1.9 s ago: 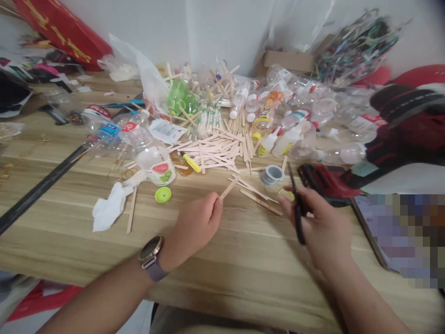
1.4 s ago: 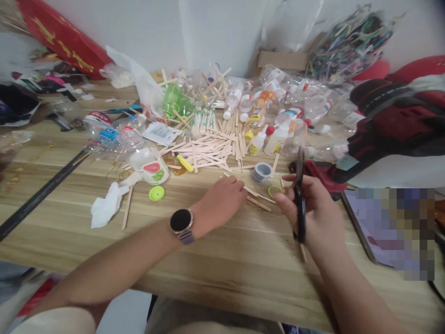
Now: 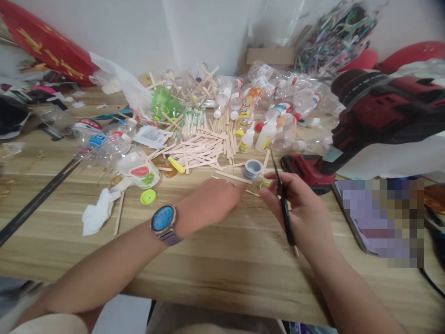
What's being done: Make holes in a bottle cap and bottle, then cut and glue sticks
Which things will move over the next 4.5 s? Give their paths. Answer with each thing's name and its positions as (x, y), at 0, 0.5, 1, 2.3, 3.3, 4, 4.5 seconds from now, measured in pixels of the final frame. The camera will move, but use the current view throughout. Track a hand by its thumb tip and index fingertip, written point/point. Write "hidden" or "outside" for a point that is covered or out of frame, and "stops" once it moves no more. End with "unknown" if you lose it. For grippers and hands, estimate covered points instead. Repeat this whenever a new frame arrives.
black scissors: (284, 201) (276, 197) (241, 189) (251, 232) (243, 233) (249, 220) (238, 223)
flat wooden stick with a hole: hidden hidden (216, 185) hidden (198, 193) stops
flat wooden stick with a hole: hidden (204, 198) (216, 194) (217, 187) (226, 193) (224, 191) (223, 186)
left hand: (233, 198)/(238, 197) (216, 178)/(206, 189) (223, 193)/(221, 199) (206, 195)/(214, 198) (211, 205)/(216, 207) (206, 204)/(211, 202) (202, 202)/(209, 195)
right hand: (260, 190)/(264, 179) (258, 190)/(264, 176) (245, 201)/(247, 174) (229, 207)/(225, 200) (229, 209)/(228, 201) (222, 204)/(227, 223) (215, 196)/(216, 226)

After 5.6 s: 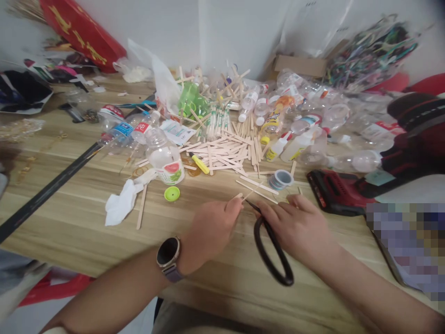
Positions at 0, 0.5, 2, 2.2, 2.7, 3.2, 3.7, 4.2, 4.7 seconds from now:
black scissors: (270, 237) (271, 233) (289, 225) (298, 229) (275, 226) (270, 224) (277, 224) stops
flat wooden stick with a hole: (245, 198) (245, 197) (249, 200) (240, 185) (255, 197) (269, 207) (259, 220) (257, 212) (269, 203)
left hand: (237, 209)/(238, 205) (235, 209)/(237, 207) (240, 209)/(240, 209) (237, 195)/(239, 202) (246, 206)/(256, 202) (245, 210)/(253, 205) (244, 219)/(252, 219) (244, 215)/(255, 206) (218, 214)/(216, 217)
right hand: (252, 209)/(254, 225) (254, 207)/(259, 224) (257, 212)/(264, 236) (272, 213)/(276, 221) (281, 216)/(270, 199) (281, 212)/(270, 194) (260, 216)/(261, 218) (260, 218)/(256, 227) (275, 211)/(269, 216)

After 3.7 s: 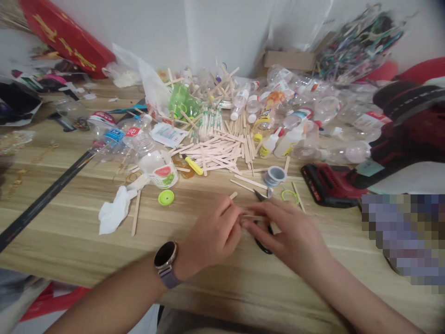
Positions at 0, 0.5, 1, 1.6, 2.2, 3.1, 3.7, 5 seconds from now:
flat wooden stick with a hole: (252, 218) (250, 210) (261, 201) (276, 188) (261, 199) (282, 201) (268, 199) (265, 201)
thin round wooden dowel: (249, 189) (249, 189) (249, 189) (259, 191) (236, 189) (232, 218) (226, 222) (225, 222)
left hand: (236, 219)/(245, 218) (236, 214)/(247, 204) (212, 215)/(211, 218) (244, 185)/(242, 189) (214, 181)/(214, 183) (224, 218)/(227, 226) (251, 213)/(249, 221) (247, 215)/(247, 225)
right hand: (251, 214)/(253, 216) (253, 216)/(250, 225) (267, 208)/(262, 214) (279, 194)/(272, 199) (263, 212)/(263, 203) (268, 204)/(266, 218) (266, 209)/(253, 208) (267, 206)/(247, 199)

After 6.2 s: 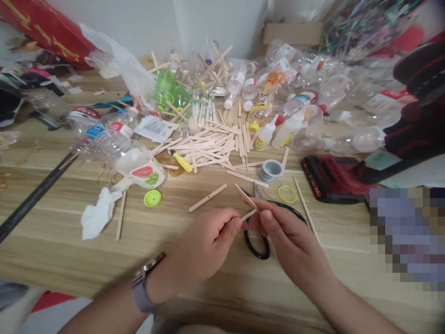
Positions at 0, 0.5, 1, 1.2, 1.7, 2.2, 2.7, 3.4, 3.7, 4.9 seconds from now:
flat wooden stick with a hole: (253, 204) (250, 205) (253, 206) (251, 202) (250, 204) (251, 203) (258, 208) (268, 262) (267, 256) (263, 245)
thin round wooden dowel: (240, 221) (217, 260) (219, 255) (240, 221) (216, 257) (245, 230) (215, 219) (220, 234) (249, 241) (215, 323)
left hand: (241, 217)/(239, 237) (248, 222)/(244, 240) (255, 223)/(247, 250) (243, 224)/(240, 242) (249, 220)/(240, 243) (255, 220)/(248, 245) (241, 214)/(243, 223) (247, 237)/(246, 247) (245, 246)/(249, 248) (267, 262)/(264, 311)
right hand: (258, 211)/(240, 203) (259, 218)/(243, 197) (264, 225)/(254, 198) (260, 222)/(250, 194) (260, 222)/(251, 194) (262, 225)/(258, 197) (265, 217)/(245, 195) (270, 250)/(251, 230) (274, 268)/(245, 230) (287, 271)/(263, 257)

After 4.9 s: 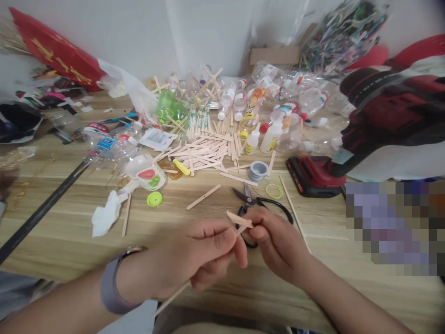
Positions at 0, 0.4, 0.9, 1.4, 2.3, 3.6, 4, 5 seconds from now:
flat wooden stick with a hole: (241, 222) (231, 211) (239, 209) (255, 191) (258, 198) (239, 221) (236, 210) (223, 252)
thin round wooden dowel: (202, 272) (220, 258) (221, 251) (220, 217) (226, 226) (226, 236) (230, 218) (218, 264)
left hand: (241, 229)/(239, 266) (222, 254)/(230, 280) (226, 244)/(230, 270) (220, 222)/(227, 232) (229, 231)/(228, 250) (228, 238)/(221, 261) (222, 226)/(227, 236) (233, 254)/(238, 282)
right hand: (254, 234)/(244, 234) (243, 218)/(233, 215) (249, 219)/(250, 227) (258, 201)/(260, 213) (256, 210)/(252, 212) (245, 232)/(241, 239) (241, 225)/(239, 232) (236, 264)/(215, 248)

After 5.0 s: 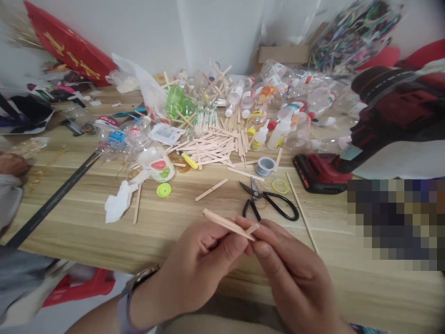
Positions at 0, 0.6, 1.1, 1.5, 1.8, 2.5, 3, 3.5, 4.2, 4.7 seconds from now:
flat wooden stick with a hole: (240, 231) (242, 237) (239, 218) (234, 229) (228, 197) (224, 195) (217, 198) (222, 188) (230, 203) (231, 208)
thin round wooden dowel: (233, 244) (222, 273) (234, 225) (210, 267) (200, 232) (192, 221) (195, 213) (197, 185) (199, 205) (198, 210)
white glue bottle with yellow label: (260, 136) (260, 136) (260, 136) (260, 136) (260, 136) (259, 134) (263, 124) (275, 162) (268, 173) (250, 186)
left hand: (248, 234)/(251, 261) (251, 236)/(250, 268) (238, 225)/(247, 235) (241, 226)/(239, 257) (234, 198)/(228, 217) (224, 192)/(224, 206) (219, 192)/(220, 213) (218, 188)/(224, 192) (224, 202)/(225, 205) (224, 209)/(226, 212)
right hand: (250, 244)/(235, 225) (259, 247)/(240, 226) (246, 231)/(237, 209) (246, 240)/(232, 221) (257, 207)/(249, 189) (264, 140)/(269, 136) (255, 137)/(266, 137) (280, 170)/(274, 160) (272, 178)/(272, 167) (255, 197)/(262, 183)

